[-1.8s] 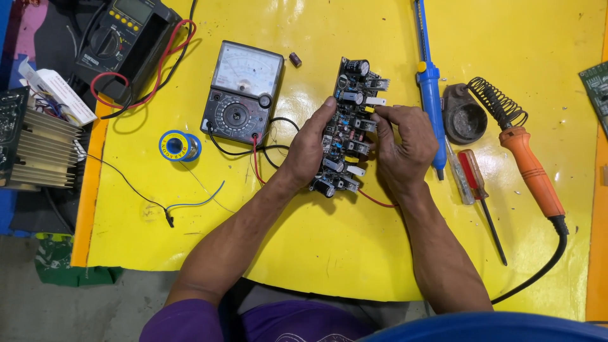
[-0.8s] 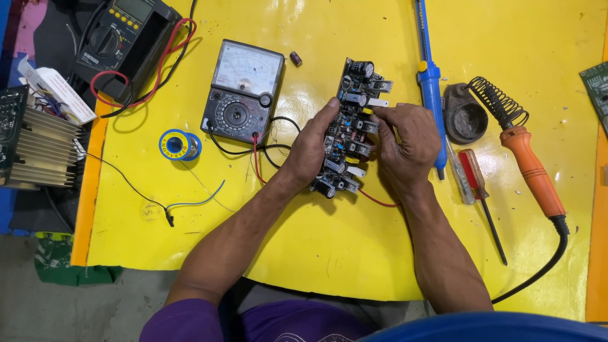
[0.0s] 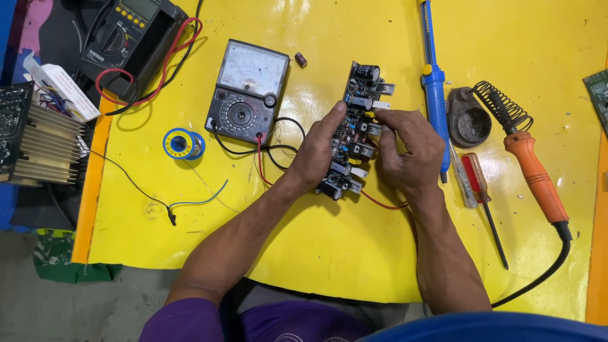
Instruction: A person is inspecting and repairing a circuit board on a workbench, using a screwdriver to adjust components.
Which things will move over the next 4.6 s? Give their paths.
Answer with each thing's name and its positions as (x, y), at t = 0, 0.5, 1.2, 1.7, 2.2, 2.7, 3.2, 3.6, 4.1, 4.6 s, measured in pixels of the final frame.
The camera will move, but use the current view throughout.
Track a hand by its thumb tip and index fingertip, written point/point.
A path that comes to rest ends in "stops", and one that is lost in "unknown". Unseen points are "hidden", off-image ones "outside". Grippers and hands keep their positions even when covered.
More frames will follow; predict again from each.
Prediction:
dark circuit board with capacitors and heatsinks: (354, 131) (360, 138) (363, 140) (364, 141) (366, 142) stops
left hand: (334, 114)/(350, 107) (339, 121)/(366, 123) (353, 123)/(376, 118) (357, 122)/(385, 121) (358, 118)/(386, 139) (357, 115)/(379, 145) (354, 116)/(371, 151) (361, 115)/(382, 152) (356, 123)/(384, 129) (362, 122)/(390, 133)
right hand: (386, 123)/(374, 115) (387, 121)/(379, 117) (383, 120)/(382, 120) (382, 120)/(387, 119) (384, 121)/(385, 124) (383, 121)/(384, 126) (384, 121)/(384, 127) stops

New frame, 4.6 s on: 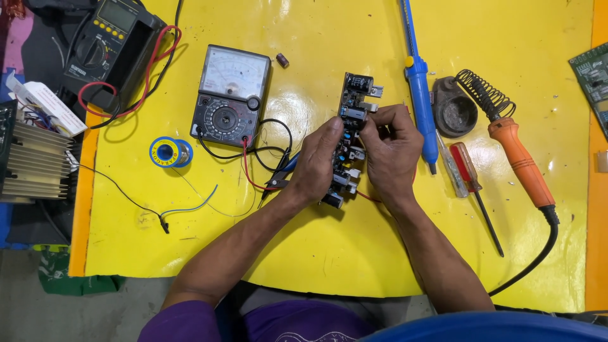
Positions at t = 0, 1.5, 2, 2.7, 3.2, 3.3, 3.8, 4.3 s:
dark circuit board with capacitors and heatsinks: (350, 141) (355, 143) (352, 137) (350, 135) (348, 138) (349, 139) (348, 135) (338, 130)
left hand: (337, 119)/(369, 128) (334, 117)/(369, 128) (320, 119)/(347, 114) (316, 118)/(338, 110) (323, 121)/(349, 118) (323, 121)/(347, 115) (320, 114)/(332, 101) (308, 110)/(337, 108)
right hand: (366, 119)/(368, 125) (367, 117)/(367, 118) (368, 113)/(371, 115) (371, 115)/(374, 113) (368, 116)/(370, 111) (369, 117)/(369, 110) (370, 111)/(365, 102) (379, 107)/(382, 96)

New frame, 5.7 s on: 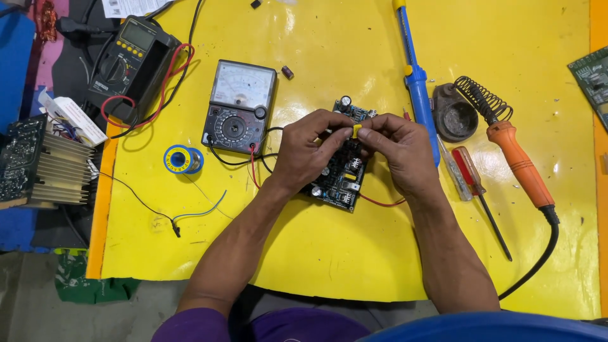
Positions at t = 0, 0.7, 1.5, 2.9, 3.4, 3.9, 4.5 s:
small yellow capacitor: (356, 131) (359, 127) hidden (316, 109) (331, 120) (333, 120) (342, 136)
blue-handled cutting pliers: hidden hidden (298, 169) (306, 184) (353, 155) (382, 163) (352, 152)
left hand: (348, 127)/(353, 117) (344, 124)/(353, 116) (311, 108)/(310, 93) (309, 107)/(317, 96) (327, 118)/(333, 107) (332, 117)/(339, 108) (340, 129)/(344, 123)
right hand: (360, 133)/(359, 128) (362, 125)/(361, 119) (289, 189)/(286, 178) (297, 198)/(305, 178) (397, 134)/(376, 136) (373, 144)/(359, 100) (345, 154)/(350, 127)

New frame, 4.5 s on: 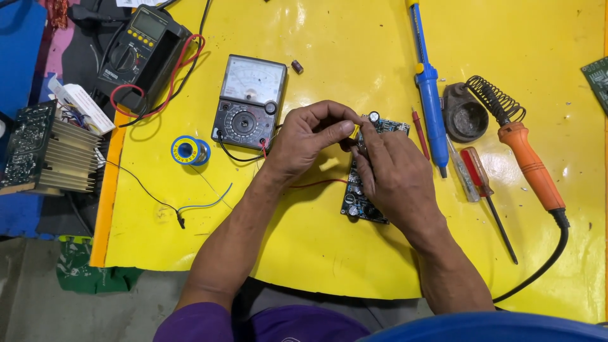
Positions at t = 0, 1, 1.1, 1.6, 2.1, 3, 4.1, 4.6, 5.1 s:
blue-handled cutting pliers: (362, 148) (361, 144) (360, 144) (359, 142) (361, 139) (363, 137) (375, 136) stops
right hand: (356, 149)/(362, 123) (358, 142)/(360, 125) (357, 142)/(357, 124) (354, 141)/(353, 123) (359, 136)/(356, 109) (363, 131)/(357, 104) (365, 131)/(374, 97) (371, 130)/(370, 101) (365, 129)/(371, 98)

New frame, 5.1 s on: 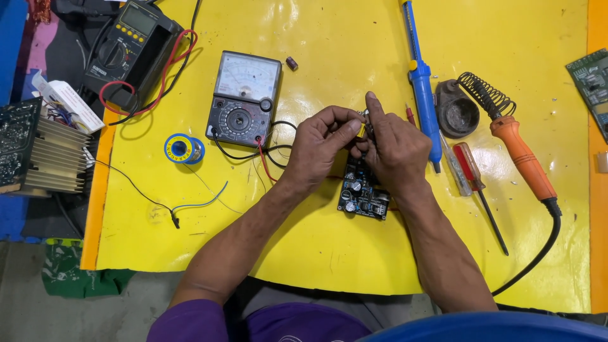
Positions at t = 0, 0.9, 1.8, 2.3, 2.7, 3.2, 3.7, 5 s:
small yellow capacitor: (361, 130) hidden (336, 121) (339, 128) (340, 129) (341, 127) (340, 124) (348, 117)
blue-handled cutting pliers: (371, 135) (388, 136) (354, 152) (355, 153) (356, 153) (357, 151) (354, 147) (319, 195)
left hand: (358, 122)/(362, 119) (344, 108)/(352, 101) (335, 110)/(347, 107) (339, 119)/(351, 119) (341, 120)/(353, 122) (342, 118)/(351, 120) (341, 115)/(349, 114) (345, 110)/(353, 105)
right hand: (361, 125)/(367, 94) (365, 133)/(376, 104) (333, 157)/(326, 162) (335, 153)/(330, 171) (340, 150)/(336, 173) (340, 146)/(344, 163) (338, 139)/(342, 153) (353, 128)/(356, 112)

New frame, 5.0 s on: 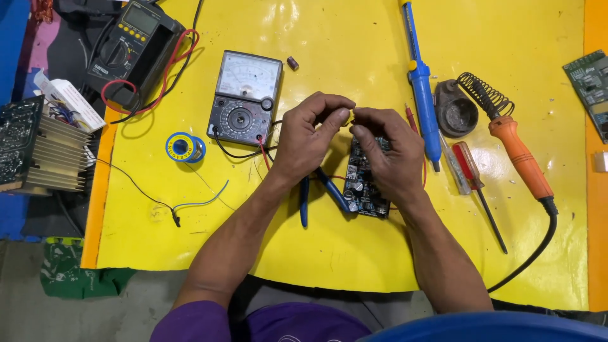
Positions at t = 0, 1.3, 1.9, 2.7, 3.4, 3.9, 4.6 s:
dark circuit board with capacitors and heatsinks: (369, 167) (385, 135) (369, 113) (367, 117) (371, 115) (373, 117) (376, 119)
small yellow capacitor: (350, 115) (410, 99) (406, 100) (401, 101) (398, 103) (397, 108) (398, 111)
left hand: (347, 107)/(354, 103) (372, 137)/(362, 116) (357, 130)/(353, 97) (367, 136)/(365, 116) (369, 136)/(367, 123) (368, 142)/(371, 123) (373, 143)/(382, 120)
right hand: (354, 126)/(357, 111) (412, 99)/(417, 95) (411, 99)/(413, 77) (401, 104)/(405, 87) (400, 108)/(406, 87) (400, 106)/(405, 95) (400, 108)/(405, 96)

